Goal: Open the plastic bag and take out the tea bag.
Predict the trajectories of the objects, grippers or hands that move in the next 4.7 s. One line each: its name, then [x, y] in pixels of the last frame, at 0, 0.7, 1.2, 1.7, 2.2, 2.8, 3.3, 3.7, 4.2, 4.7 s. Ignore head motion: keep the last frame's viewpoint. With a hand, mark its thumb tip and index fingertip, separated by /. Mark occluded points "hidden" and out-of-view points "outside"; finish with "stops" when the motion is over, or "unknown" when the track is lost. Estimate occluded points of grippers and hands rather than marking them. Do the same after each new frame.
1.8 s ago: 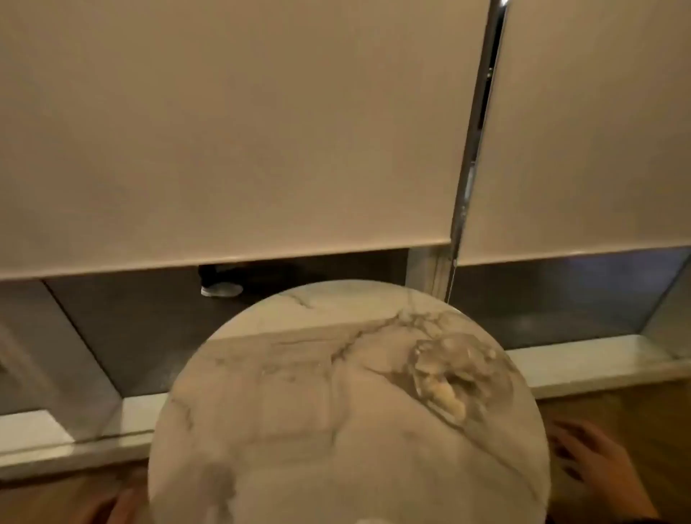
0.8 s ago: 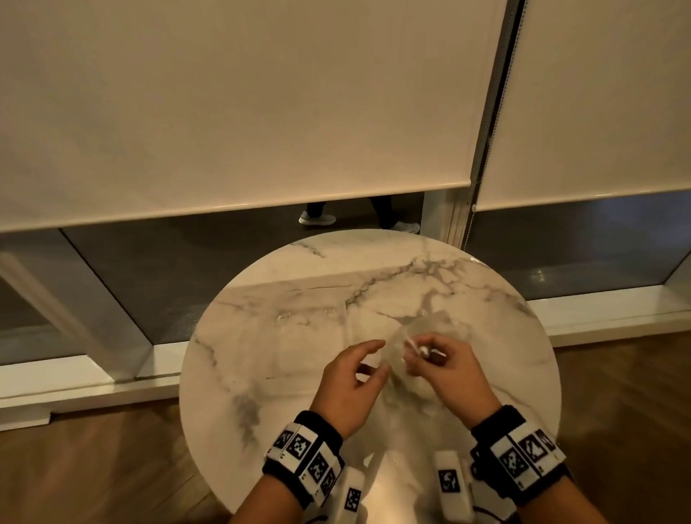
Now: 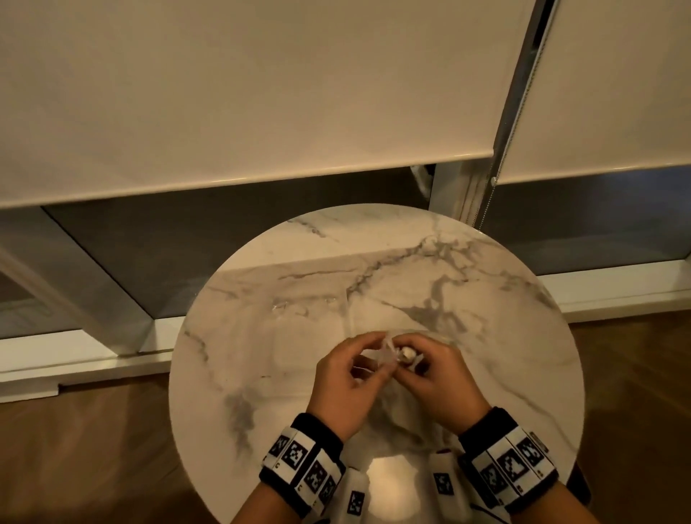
clear plastic bag: [397, 398] [382, 381] [375, 369] [381, 381] [393, 399] [409, 395] [427, 372] [418, 281] [420, 307] [418, 307]
left hand: [395, 362]/[390, 334] [361, 338]/[364, 335] [362, 329]/[360, 307] [366, 338]/[368, 335] [357, 353]/[359, 357] [308, 337]/[307, 344] [332, 309]/[332, 311] [402, 310]/[389, 264] [403, 321]/[406, 323] [323, 310]/[332, 310]
right hand: [386, 364]/[384, 350] [372, 346]/[371, 324] [367, 334]/[368, 317] [370, 342]/[379, 335] [388, 359]/[388, 360] [437, 358]/[439, 361] [448, 295]/[440, 303] [426, 266]/[431, 261] [418, 326]/[420, 322] [484, 306]/[473, 311]

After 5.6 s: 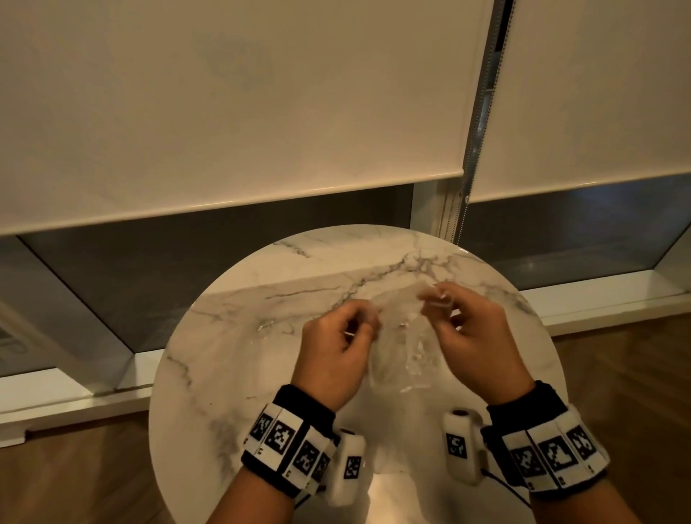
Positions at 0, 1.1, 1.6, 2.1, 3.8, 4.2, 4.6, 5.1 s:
clear plastic bag: [404, 340] [387, 317] [368, 160] [388, 285] hidden [363, 278] [343, 275] [364, 285]
left hand: [371, 319]/[381, 321] [299, 295]/[333, 293] [286, 156]/[298, 85] [341, 345]/[372, 286] unknown
right hand: [427, 303]/[416, 296] [458, 281]/[434, 280] [465, 124]/[448, 72] [435, 339]/[426, 338] unknown

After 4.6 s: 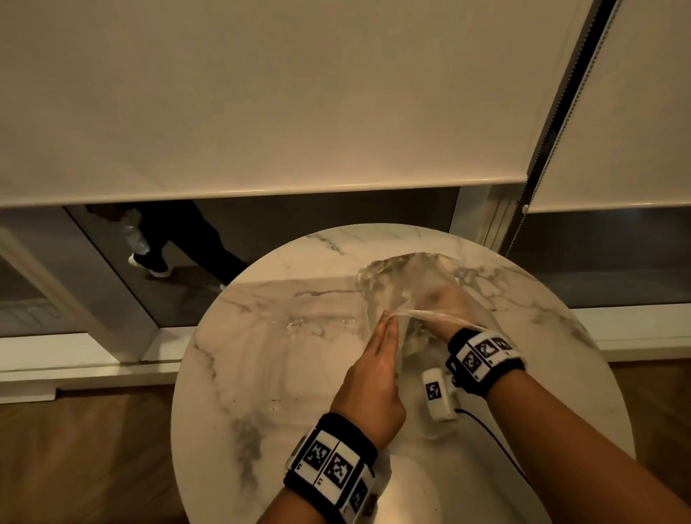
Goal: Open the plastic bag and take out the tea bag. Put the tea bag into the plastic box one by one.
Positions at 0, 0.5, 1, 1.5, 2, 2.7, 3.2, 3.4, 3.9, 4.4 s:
clear plastic bag: [416, 297] [436, 310] [440, 329] stops
clear plastic box: [315, 362] [315, 362] [315, 362] [315, 362] [315, 362] [315, 362] [315, 362] [336, 366] [370, 379] [360, 382]
bunch of tea bags: hidden [453, 392] [463, 371] [366, 368] [345, 388] [331, 393] [304, 389] [303, 391] [325, 395] [342, 407]
left hand: [389, 383]/[393, 307] [408, 402]/[401, 333] [393, 385]/[411, 380] [343, 362]/[395, 367] [318, 352]/[372, 349] [323, 352]/[357, 351] [291, 356]/[319, 360] [288, 357]/[316, 362] [312, 360]/[339, 366] [338, 369]/[363, 382]
right hand: [402, 308]/[411, 309] [446, 363]/[451, 371] [453, 352]/[441, 334] [370, 359]/[356, 340] [352, 356]/[352, 356] [322, 378]/[324, 324] [353, 387]/[347, 370] [363, 387]/[364, 382] [409, 408]/[399, 389] [369, 350]/[365, 344]

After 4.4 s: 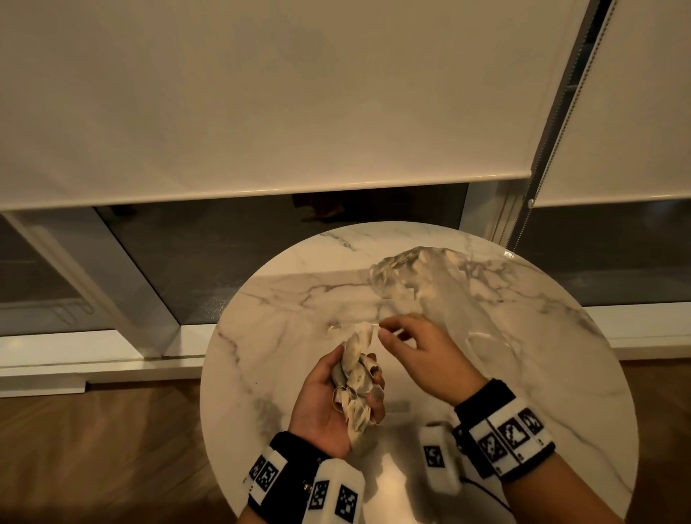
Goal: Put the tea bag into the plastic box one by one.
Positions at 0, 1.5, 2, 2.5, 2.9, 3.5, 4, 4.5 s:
bunch of tea bags: [356, 380] [280, 377] [277, 373] [278, 375] [295, 374] [332, 383] [322, 389] [309, 387]
white tea bag: [363, 335] [333, 321] [334, 324] [334, 325] [330, 319] stops
white tea bag: hidden hidden hidden hidden hidden [334, 344] [364, 317] [363, 315]
left hand: [352, 347]/[375, 359] [279, 344]/[292, 345] [269, 341]/[294, 344] [267, 341]/[291, 346] [284, 335]/[308, 340] [328, 342]/[353, 343] [315, 343]/[338, 355] [303, 347]/[317, 352]
right hand: [380, 331]/[377, 327] [334, 314]/[342, 314] [344, 318]/[344, 319] [345, 303]/[348, 298] [315, 288]/[320, 305] [335, 335]/[341, 342] [363, 309]/[362, 293] [368, 303]/[363, 308]

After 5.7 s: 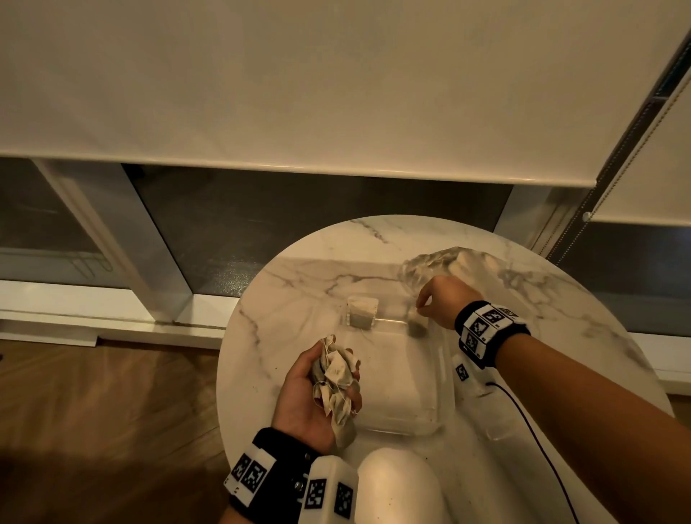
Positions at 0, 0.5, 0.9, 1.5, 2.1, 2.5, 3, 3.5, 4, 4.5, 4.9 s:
bunch of tea bags: [336, 386] [340, 385] [355, 388] [362, 395] [365, 392] [373, 395] [367, 394] [321, 384] [308, 378] stops
white tea bag: hidden hidden hidden [385, 363] [391, 351] [398, 354] [419, 335] [396, 313] [370, 325] [363, 323] [360, 321]
left hand: [333, 342]/[351, 351] [334, 340]/[350, 346] [348, 337]/[371, 347] [357, 345]/[385, 347] [364, 348]/[392, 345] [374, 346]/[399, 351] [368, 347]/[380, 342] [318, 339]/[330, 339] [303, 334]/[321, 342] stops
right hand: [419, 306]/[418, 305] [418, 299]/[421, 290] [371, 352]/[382, 350] [388, 378]/[371, 364] [390, 380]/[398, 359] [416, 344]/[414, 348] [434, 317]/[432, 321] [401, 301]/[396, 295] [364, 321]/[362, 321] [369, 306]/[366, 307] [363, 300]/[362, 300]

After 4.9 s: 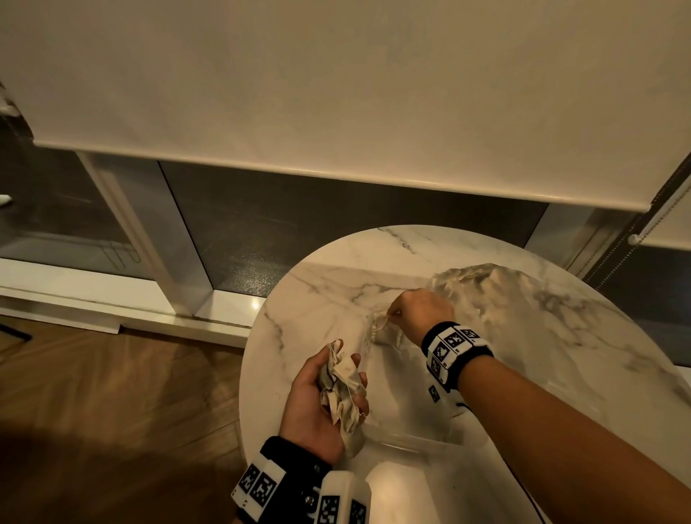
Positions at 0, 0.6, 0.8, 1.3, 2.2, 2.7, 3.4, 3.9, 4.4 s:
bunch of tea bags: [341, 389] [353, 394] [366, 397] [399, 418] [376, 418] [350, 410] [349, 406] stops
white tea bag: hidden hidden [372, 370] [415, 383] [464, 347] [469, 364] [459, 363] [445, 345] [448, 354]
left hand: [339, 344]/[358, 353] [344, 344]/[367, 354] [362, 346]/[387, 347] [400, 362]/[422, 369] [371, 360]/[397, 376] [345, 353]/[361, 359] [343, 353]/[355, 354] [345, 354]/[359, 357] [346, 353]/[354, 353]
right hand: [391, 312]/[390, 312] [385, 315]/[388, 317] [378, 377]/[388, 375] [422, 381]/[428, 391] [471, 358]/[491, 352] [471, 346]/[471, 346] [455, 343]/[456, 341] [452, 334]/[452, 333] [453, 347]/[448, 345]

